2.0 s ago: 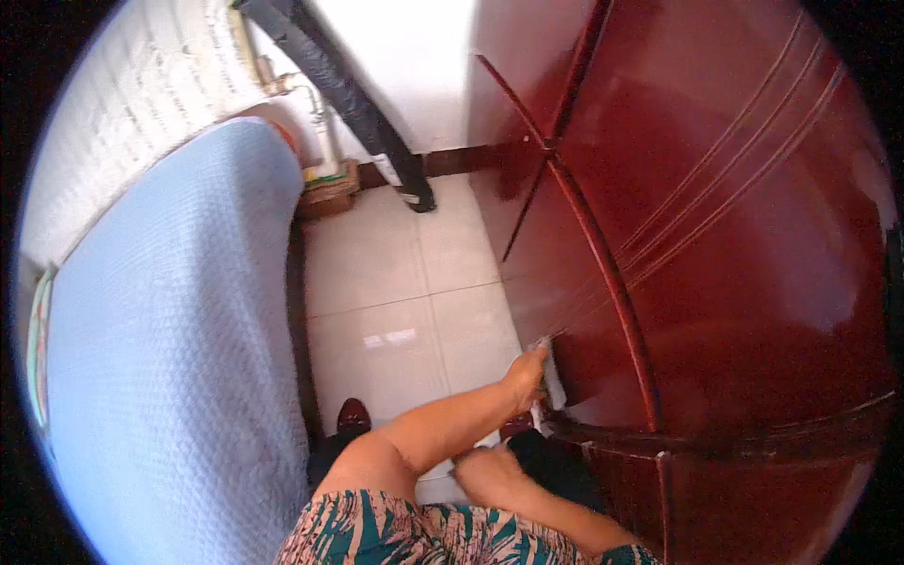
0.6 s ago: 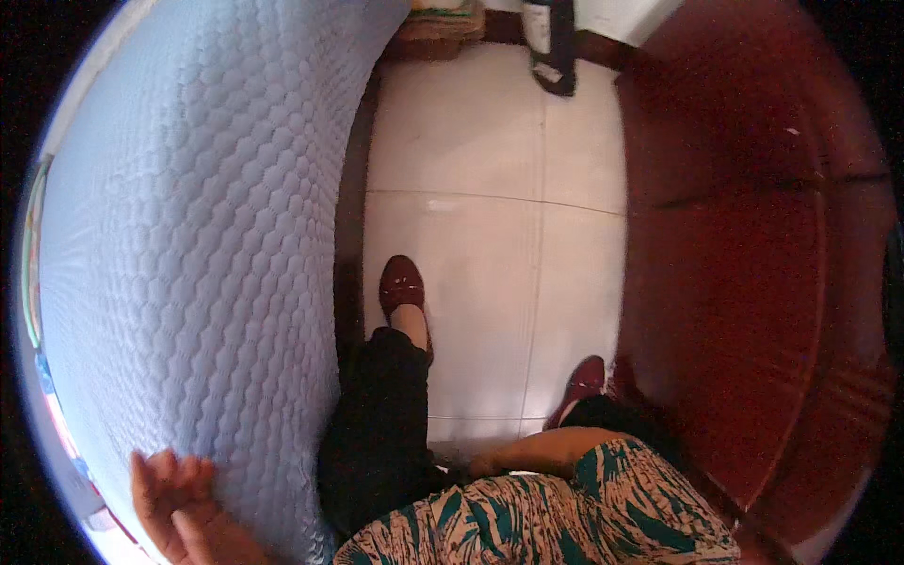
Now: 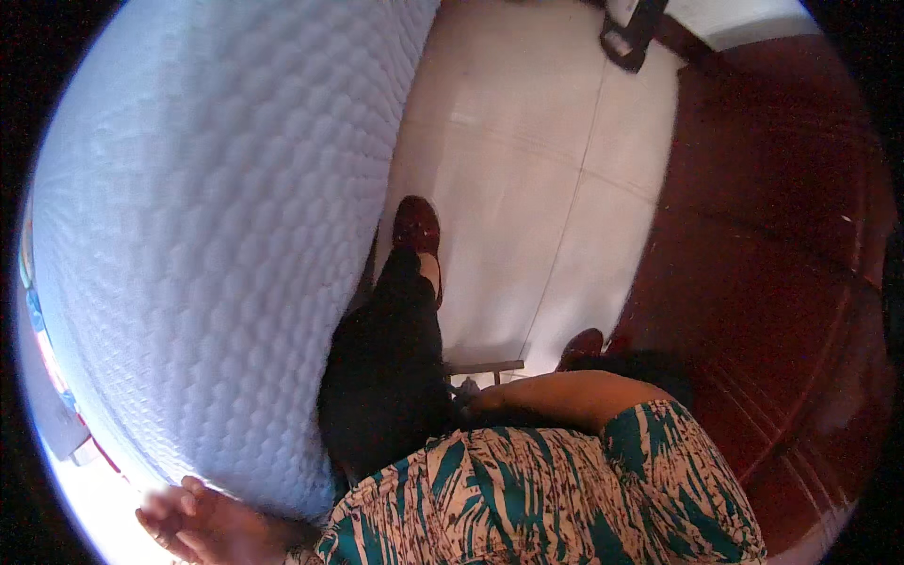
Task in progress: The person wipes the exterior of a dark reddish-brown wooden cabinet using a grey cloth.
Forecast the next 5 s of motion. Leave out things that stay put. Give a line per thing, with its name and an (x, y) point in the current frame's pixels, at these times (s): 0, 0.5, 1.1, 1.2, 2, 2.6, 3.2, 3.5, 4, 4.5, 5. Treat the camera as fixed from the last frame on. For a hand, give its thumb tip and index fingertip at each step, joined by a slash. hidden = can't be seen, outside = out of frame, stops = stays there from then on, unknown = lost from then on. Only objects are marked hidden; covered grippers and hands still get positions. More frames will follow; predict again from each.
grey cloth: (465, 391) (483, 343) (522, 237) (532, 227) (430, 178) (404, 88) (406, 122) (405, 115) (403, 103) (364, 132) (403, 73)
light blue quilted bed cover: (212, 233) (212, 233) (212, 233) (212, 233) (212, 233) (212, 233) (212, 233) (237, 29) (237, 21) (247, 17) (251, 15)
small folding stool: (484, 373) (490, 360) (500, 336) stops
left hand: (176, 529)/(137, 496) (182, 470)/(157, 439) (184, 434)/(161, 398) (186, 430)/(163, 394) (315, 42)/outside outside (398, 0)/outside (451, 124)/(498, 74) (379, 29)/(420, 15) (402, 12)/outside (392, 23)/(450, 2)
right hand: (471, 425)/(483, 425) (487, 352)/(498, 351) (527, 243)/(531, 232) (530, 235)/(534, 223) (426, 172)/(439, 174) (397, 114)/(403, 93) (363, 134)/(360, 107) (386, 121)/(363, 103) (415, 116)/(398, 86) (354, 164)/(346, 128) (381, 14)/(388, 2)

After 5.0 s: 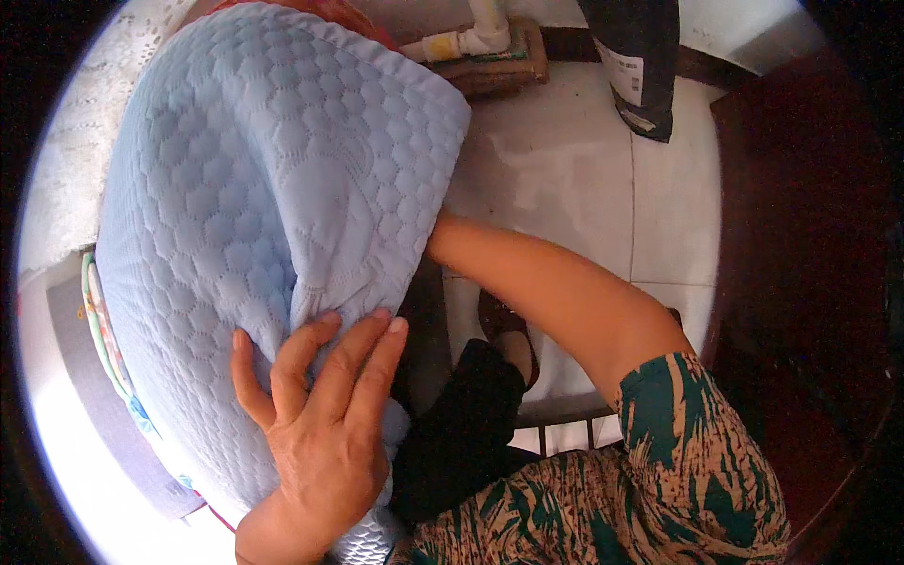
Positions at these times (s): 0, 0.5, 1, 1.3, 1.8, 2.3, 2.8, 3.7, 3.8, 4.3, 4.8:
grey cloth: (414, 240) (429, 169) hidden hidden hidden hidden hidden hidden hidden (470, 292) (604, 225)
light blue quilted bed cover: (254, 233) (259, 239) (263, 244) (260, 246) (251, 254) (245, 269) (246, 263) (240, 264) (242, 259) (218, 245) (218, 245)
left hand: (357, 392)/(386, 329) (369, 398)/(394, 345) (367, 424)/(393, 366) (376, 421)/(397, 373) (368, 416)/(389, 370) (366, 416)/(394, 358) (360, 412)/(394, 351) (384, 404)/(393, 345) (390, 419)/(392, 359) (392, 431)/(390, 377) (398, 402)/(398, 368)
right hand: (364, 196)/(366, 166) (397, 219)/(405, 197) (370, 170)/(369, 150) (394, 168)/(394, 152) (402, 246)/(402, 225) (371, 353)/(348, 325) (361, 290)/(351, 253) (403, 321)/(398, 294) (423, 295)/(422, 270) (480, 302)/(470, 277) (612, 264)/(620, 231)

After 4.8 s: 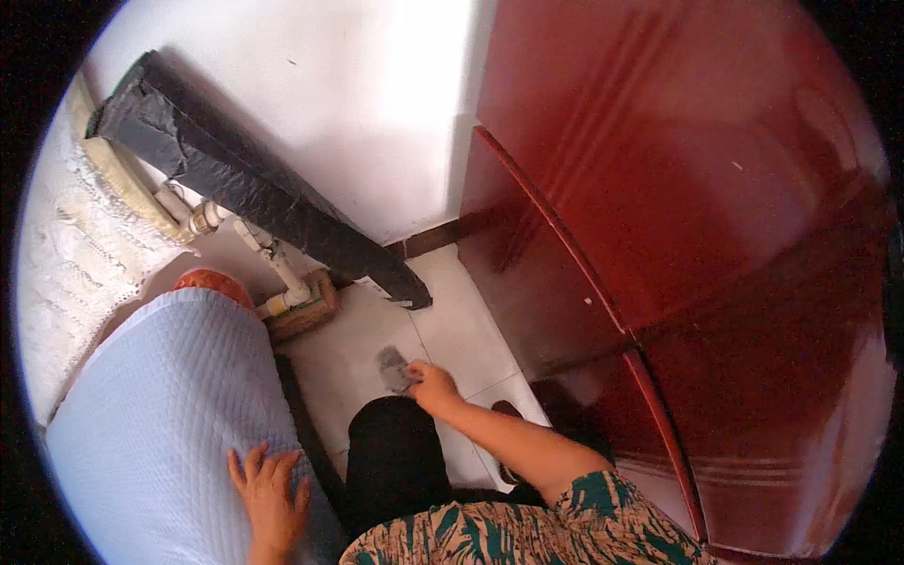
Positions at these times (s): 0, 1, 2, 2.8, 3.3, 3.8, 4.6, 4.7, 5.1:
grey cloth: (395, 370) (479, 381) (481, 353) (491, 366) (486, 356) (485, 350) (457, 155) (461, 172) (507, 252)
left hand: (303, 487)/(294, 460) (481, 392)/(485, 369) (454, 365)/(465, 348) (478, 368)/(484, 341) (462, 367)/(466, 329) (466, 340)/(475, 332) (474, 167)/(461, 170) (475, 186)/(464, 187) (526, 265)/(498, 253)
right hand: (410, 389)/(408, 369) (522, 398)/(532, 372) (499, 399)/(499, 377) (517, 367)/(517, 346) (503, 370)/(493, 361) (530, 367)/(515, 356) (470, 430)/(456, 425) (471, 431)/(457, 426) (499, 415)/(486, 412)

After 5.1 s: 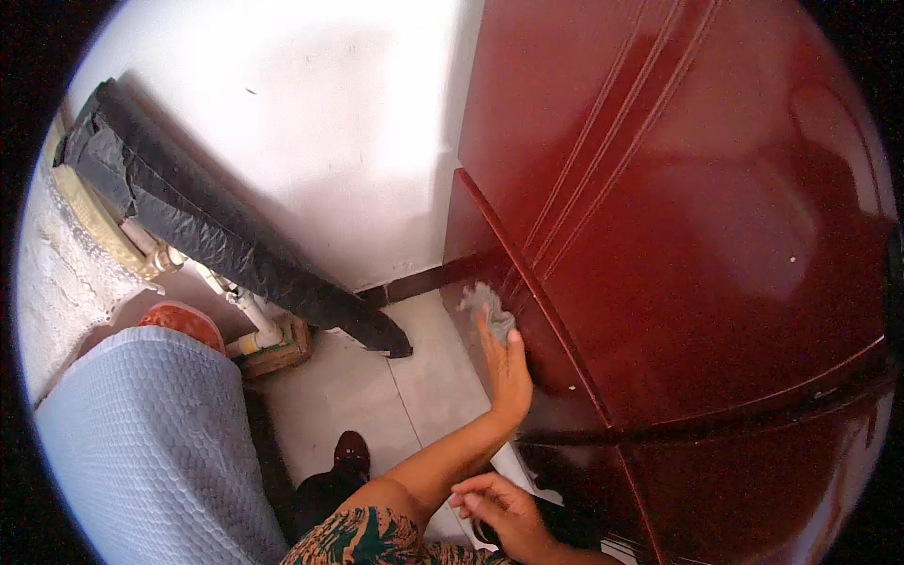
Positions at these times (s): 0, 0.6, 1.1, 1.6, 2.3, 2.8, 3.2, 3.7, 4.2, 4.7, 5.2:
grey cloth: (489, 311) (445, 308) (495, 405) (548, 378) (564, 398) (569, 402) (506, 290) (446, 234) (487, 334) (596, 372) (579, 101)
left hand: (508, 328)/(480, 309) (451, 309)/(458, 312) (505, 401)/(513, 400) (566, 422)/(545, 371) (563, 438)/(557, 388) (577, 450)/(570, 395) (531, 321)/(493, 277) (451, 248)/(448, 253) (502, 337)/(488, 327) (613, 430)/(608, 359) (625, 171)/(547, 101)
right hand: (465, 497)/(452, 490) (463, 491)/(450, 489) (489, 460)/(482, 453) (519, 515)/(482, 513) outside (441, 546)/(433, 527) (429, 548)/(427, 528) (431, 534)/(431, 521) (424, 537)/(429, 520) (413, 517)/(410, 497) (411, 524)/(418, 505)

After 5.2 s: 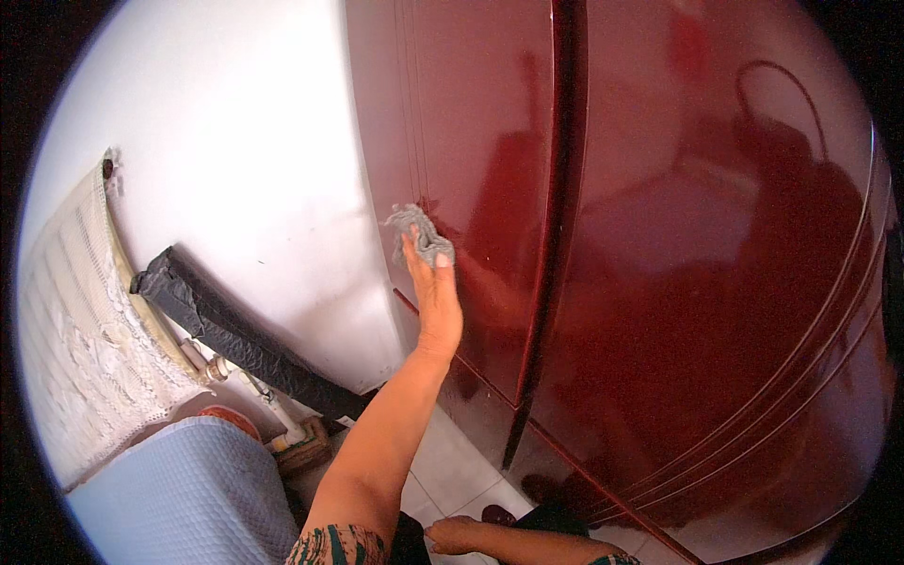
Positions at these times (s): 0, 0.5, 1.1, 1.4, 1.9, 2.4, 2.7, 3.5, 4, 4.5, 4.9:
grey cloth: (421, 234) (494, 325) (412, 153) (503, 319) (421, 74) (378, 230) (409, 271) (393, 152) (472, 368) (412, 328) (419, 348)
left hand: (443, 260)/(414, 238) (527, 371)/(491, 321) (446, 180)/(411, 152) (536, 363)/(501, 306) (453, 92)/(413, 61) (388, 231)/(379, 230) (429, 282)/(406, 275) (414, 160)/(385, 143) (494, 389)/(462, 365) (420, 333)/(409, 334) (424, 350)/(432, 351)

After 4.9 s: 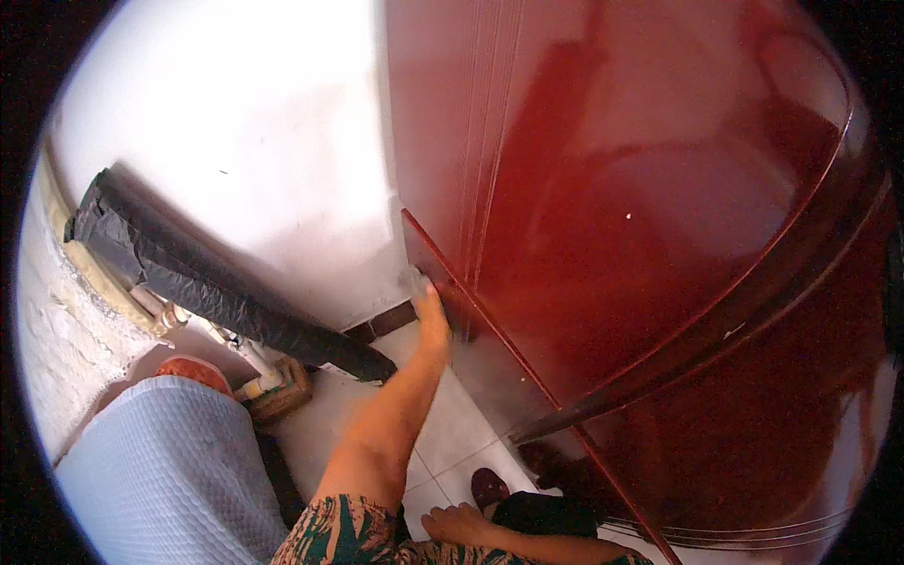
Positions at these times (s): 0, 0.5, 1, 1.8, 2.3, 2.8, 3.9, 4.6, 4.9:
grey cloth: (420, 284) (476, 356) (425, 295) (482, 412) (485, 424) (511, 479) hidden (735, 352) hidden
left hand: (426, 289)/(433, 287) (502, 369)/(471, 350) (433, 299)/(419, 294) (485, 393)/(500, 394) (447, 412)/(489, 399) (427, 465)/(457, 456) (444, 463)/(451, 453) stops
right hand: (431, 529)/(430, 523) (436, 538)/(436, 525) (461, 518)/(458, 495) (463, 518)/(468, 510) (461, 495)/(452, 465) (529, 487)/(528, 458) unknown

